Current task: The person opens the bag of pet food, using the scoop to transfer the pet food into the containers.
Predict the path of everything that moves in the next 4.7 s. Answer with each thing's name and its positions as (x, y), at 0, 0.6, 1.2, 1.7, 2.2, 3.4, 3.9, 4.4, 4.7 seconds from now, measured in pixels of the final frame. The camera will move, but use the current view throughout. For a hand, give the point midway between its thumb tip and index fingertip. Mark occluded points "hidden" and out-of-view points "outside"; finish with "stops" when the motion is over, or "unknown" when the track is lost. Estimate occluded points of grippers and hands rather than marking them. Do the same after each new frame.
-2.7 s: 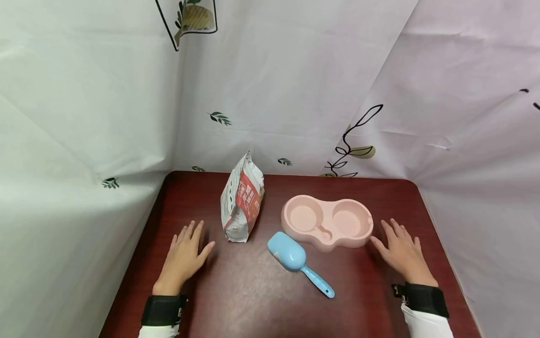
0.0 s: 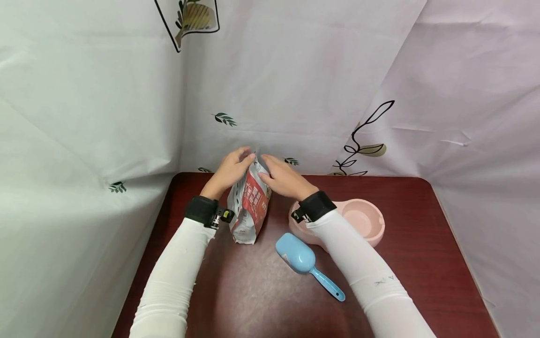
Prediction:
left hand: (253, 150) (256, 152) (257, 159) (260, 164) (261, 164) (258, 166) stops
right hand: (260, 164) (253, 165) (253, 172) (256, 176) (258, 172) (261, 165) stops

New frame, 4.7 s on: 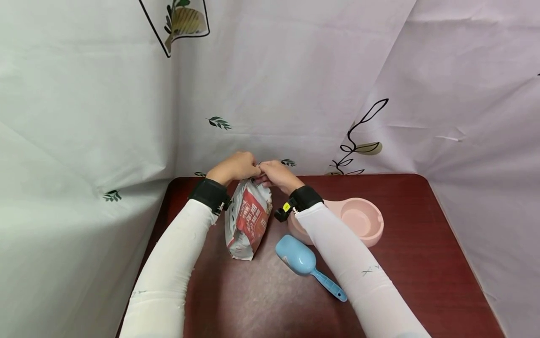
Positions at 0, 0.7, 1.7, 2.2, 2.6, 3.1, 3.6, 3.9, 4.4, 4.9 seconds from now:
right hand: (256, 169) (262, 171) (257, 170) (255, 170) (255, 171) (263, 177) (266, 178) (258, 175) (254, 180) (265, 184)

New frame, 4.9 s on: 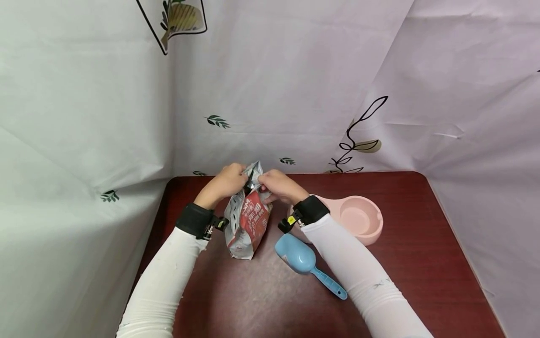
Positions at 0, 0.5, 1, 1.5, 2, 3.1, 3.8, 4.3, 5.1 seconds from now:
white and red pet food bag: (248, 213) (248, 214) (248, 214) (248, 213) (246, 209) (243, 202) (250, 203) (244, 198) (239, 197)
left hand: (250, 177) (253, 183) (248, 184) (244, 175) (234, 171) (240, 169) (253, 176) (249, 174) (244, 173)
right hand: (264, 183) (258, 182) (255, 179) (257, 186) (259, 183) (277, 193) (274, 203) (264, 201) (267, 206)

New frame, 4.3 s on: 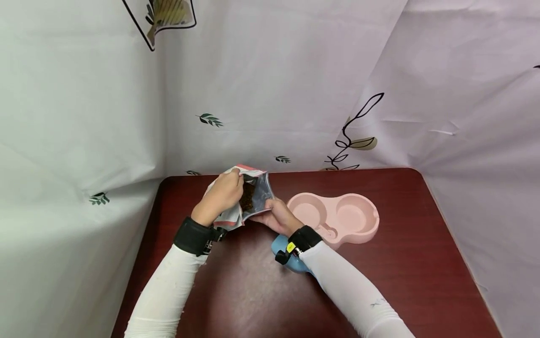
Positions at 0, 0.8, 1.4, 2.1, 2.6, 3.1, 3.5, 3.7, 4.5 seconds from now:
right hand: (260, 200) (263, 206) (281, 205) (320, 228) (325, 270) (318, 276) stops

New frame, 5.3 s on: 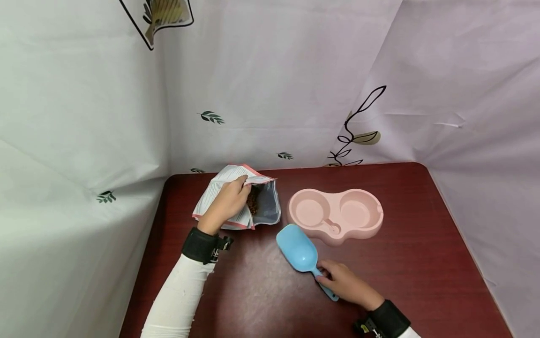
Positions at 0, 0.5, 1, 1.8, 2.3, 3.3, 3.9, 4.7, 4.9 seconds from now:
light blue plastic scoop: (304, 257) (307, 255) (304, 255) (313, 240) (300, 225) (275, 214) (267, 213) stops
left hand: (250, 178) (250, 178) (250, 179) (252, 181) (255, 184) (259, 190) stops
right hand: (317, 279) (320, 278) (315, 279) (326, 259) (313, 241) (285, 224) (274, 223) stops

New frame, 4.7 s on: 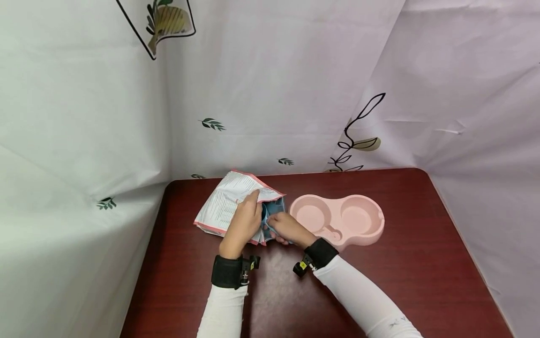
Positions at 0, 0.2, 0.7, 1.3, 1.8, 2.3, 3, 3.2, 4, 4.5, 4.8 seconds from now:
light blue plastic scoop: (266, 223) (267, 222) (274, 221) (282, 222) (309, 229) (331, 228) (334, 224) (334, 224) (335, 217) (336, 213) (339, 210)
scoopful of brown kibble: hidden hidden (268, 217) (274, 217) (301, 223) (323, 222) (323, 219) (323, 219) (314, 217) (306, 220) (306, 220)
right hand: (269, 228) (271, 230) (283, 234) (295, 237) (325, 242) (348, 240) (352, 231) (352, 231) (352, 228) (352, 223) (355, 220)

